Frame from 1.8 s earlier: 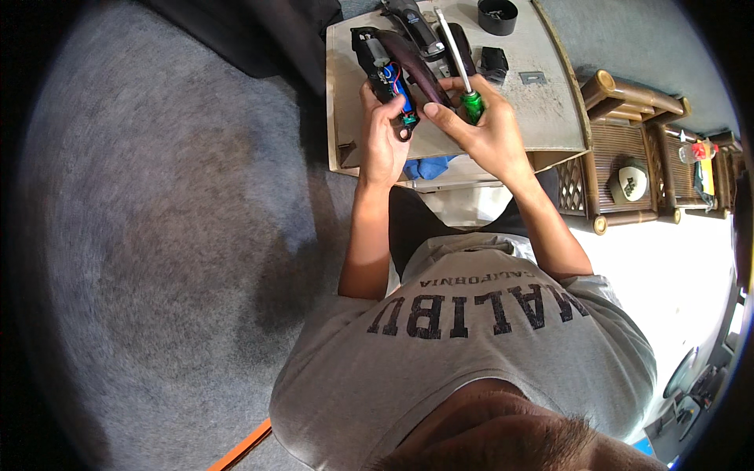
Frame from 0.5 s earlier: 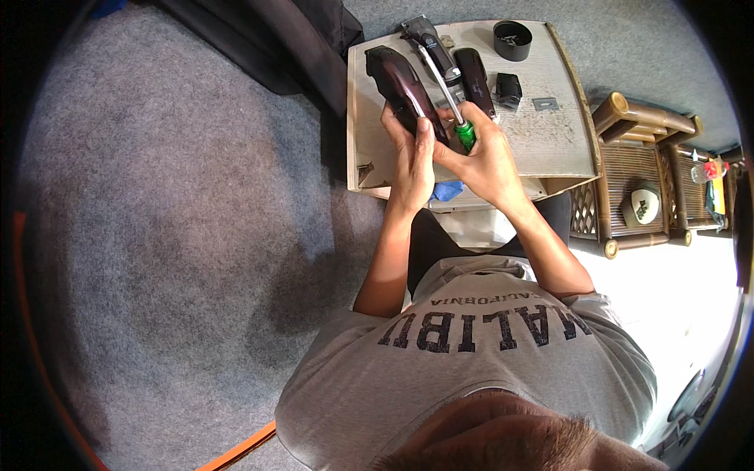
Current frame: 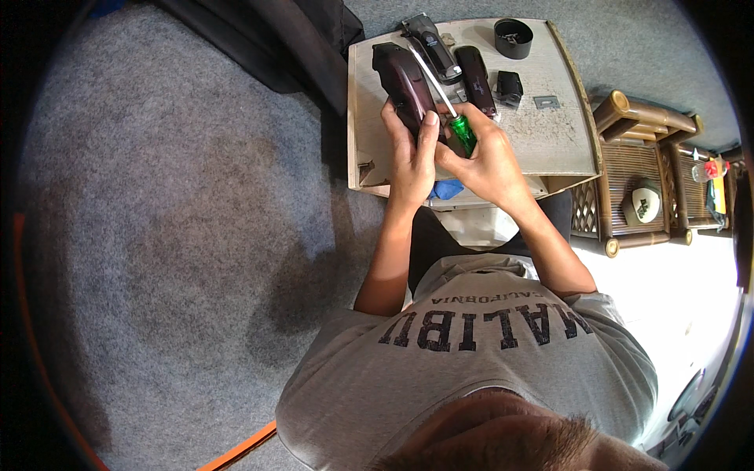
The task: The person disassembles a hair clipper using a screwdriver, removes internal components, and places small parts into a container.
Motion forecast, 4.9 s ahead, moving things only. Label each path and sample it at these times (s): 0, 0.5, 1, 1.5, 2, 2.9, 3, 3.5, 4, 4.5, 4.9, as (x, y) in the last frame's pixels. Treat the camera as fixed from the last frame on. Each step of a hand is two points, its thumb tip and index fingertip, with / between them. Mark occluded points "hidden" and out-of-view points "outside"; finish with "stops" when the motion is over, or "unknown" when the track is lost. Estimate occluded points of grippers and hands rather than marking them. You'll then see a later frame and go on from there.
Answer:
hair clipper body: (405, 92) (409, 92) (407, 94) (432, 109) (449, 106) (462, 111) (462, 111) (460, 110) (456, 105) (449, 107) (448, 109)
maroon clipper housing cover: (412, 92) (420, 91) (413, 93) (434, 106) (456, 100) (481, 103) (481, 103) (480, 103) (477, 101) (469, 101) (466, 101)
green-handled screwdriver: (450, 107) (450, 109) (440, 116) (480, 95) (487, 98) (500, 96) (500, 96) (505, 99) (505, 96) (498, 94) (490, 92)
left hand: (429, 116)/(411, 94) (434, 120)/(409, 92) (433, 121)/(417, 97) (432, 128)/(436, 113) (462, 152)/(444, 105) (462, 147)/(442, 102) (461, 145)/(443, 102) (459, 138)/(436, 95) (453, 134)/(432, 94) (448, 134)/(432, 96) (471, 149)/(431, 99)
right hand: (433, 149)/(446, 119) (438, 144)/(452, 128) (437, 150)/(448, 130) (458, 120)/(458, 114) (455, 126)/(462, 103) (468, 116)/(471, 114) (468, 116)/(472, 115) (466, 115)/(478, 108) (467, 112)/(478, 107) (460, 112)/(472, 106) (457, 113)/(468, 108)

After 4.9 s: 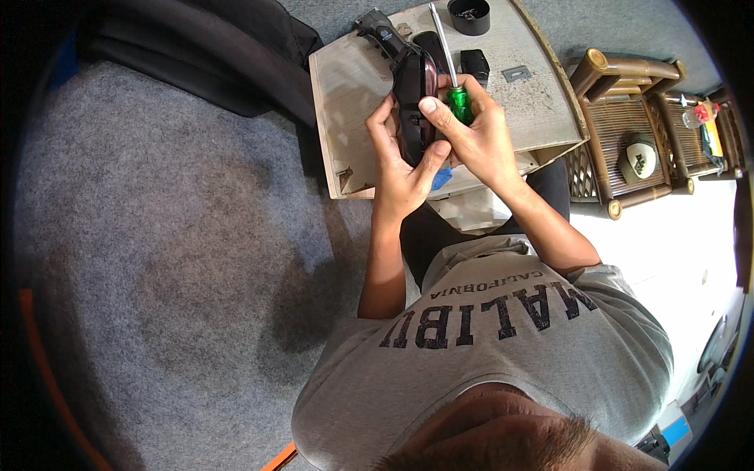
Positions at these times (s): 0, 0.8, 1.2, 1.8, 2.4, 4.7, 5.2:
hair clipper body: (411, 102) (416, 101) (415, 101) (426, 117) (408, 110) hidden (388, 114)
maroon clipper housing cover: (429, 91) (431, 91) (430, 91) (429, 114) (409, 106) hidden (390, 112)
green-handled screwdriver: (452, 77) (458, 77) (456, 76) (462, 72) (449, 76) hidden (429, 89)
left hand: (443, 140)/(393, 95) (438, 146)/(402, 101) (435, 138)/(405, 101) (416, 139)/(417, 114) (391, 119)/(411, 108) unknown

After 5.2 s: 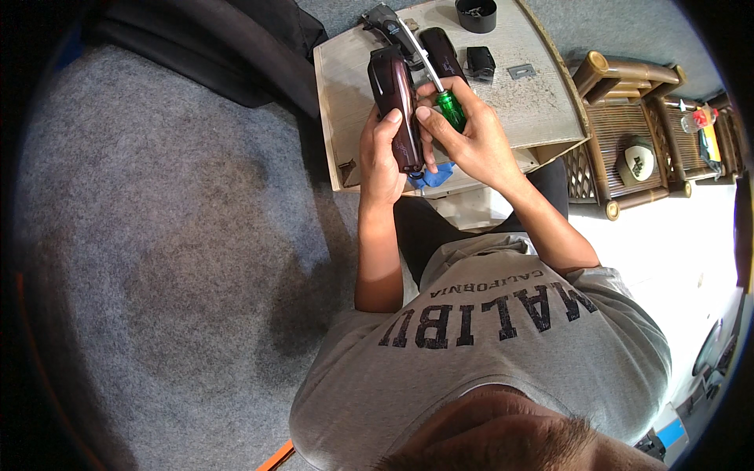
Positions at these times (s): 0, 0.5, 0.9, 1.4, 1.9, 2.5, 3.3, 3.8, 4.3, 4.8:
hair clipper body: (395, 106) (395, 106) (399, 106) (376, 95) (376, 99) (381, 96) (372, 98) stops
maroon clipper housing cover: (397, 104) (397, 104) (401, 103) (379, 92) (379, 96) (384, 94) (375, 95) stops
green-handled screwdriver: (437, 82) (436, 83) (516, 66) (536, 46) (534, 45) (534, 46) (528, 52) (524, 55) (521, 57) (520, 59)
left hand: (392, 111)/(416, 99) (392, 112)/(414, 101) (394, 108)/(412, 101) (368, 83)/(396, 99) (371, 88)/(386, 98) (378, 89)/(393, 98) (360, 92)/(386, 100) (362, 94)/(382, 98) (361, 97)/(382, 97) (363, 97)/(389, 110)
right hand: (423, 114)/(423, 101) (423, 116)/(424, 97) (494, 75)/(486, 69) (520, 60)/(519, 58) (518, 61)/(519, 57) (520, 60)/(521, 58) (514, 69)/(513, 68) (512, 75)/(511, 73) stops

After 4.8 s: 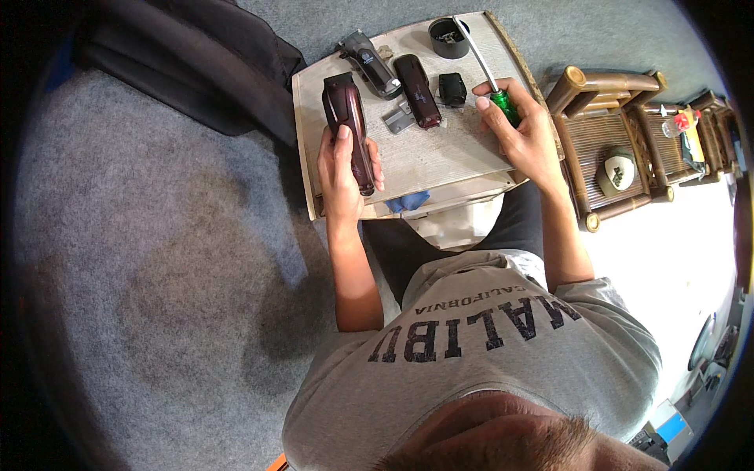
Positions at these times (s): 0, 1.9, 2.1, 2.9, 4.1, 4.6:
green-handled screwdriver: (491, 84) (491, 82) (490, 82) (491, 82) (472, 9) (467, 26)
right hand: (480, 104)/(479, 98) (480, 102)/(480, 98) (481, 101)/(480, 97) (480, 102)/(480, 96) (463, 20)/(480, 16) (475, 46)/(475, 28)

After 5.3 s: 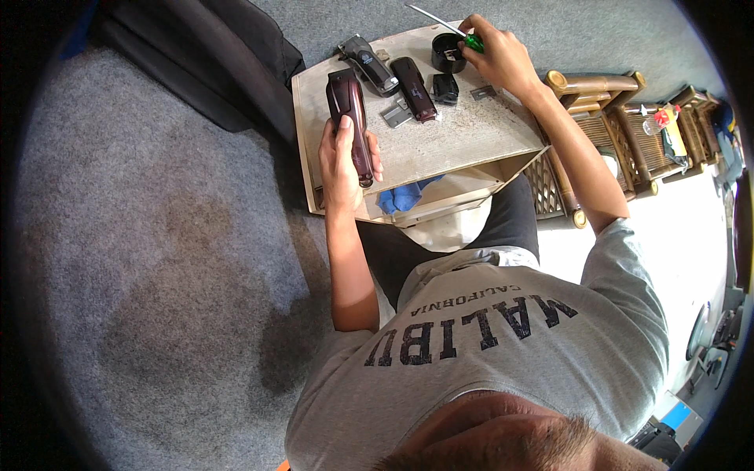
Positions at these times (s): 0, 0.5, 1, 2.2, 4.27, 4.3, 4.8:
green-handled screwdriver: (457, 33) (438, 38) (434, 36) (449, 11) (412, 100) (417, 96) (487, 53)
small metal screws: hidden hidden hidden hidden (410, 122) (413, 118) (452, 96)
right hand: (464, 46)/(465, 33) (461, 47)/(454, 36) (460, 48)/(447, 34) (445, 30)/(448, 20) (399, 131)/(413, 120) (401, 128)/(415, 117) (486, 68)/(499, 59)

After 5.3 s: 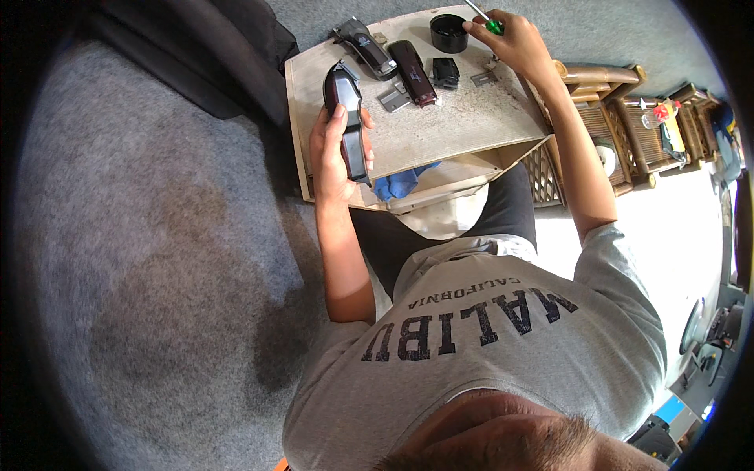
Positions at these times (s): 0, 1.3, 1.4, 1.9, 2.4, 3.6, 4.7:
green-handled screwdriver: (484, 16) (397, 70) (406, 66) (405, 91) (403, 89) (384, 110) (382, 111)
round black parts container: (449, 33) (375, 97) (376, 97) (378, 100) stops
left hand: (336, 108)/(355, 106) (365, 112)/(350, 104) stops
right hand: (468, 27)/(483, 24) (397, 90)/(405, 78) (399, 85)/(410, 77) (411, 112)/(398, 89) (407, 111)/(399, 89) (407, 123)/(385, 104) (409, 125)/(385, 104)

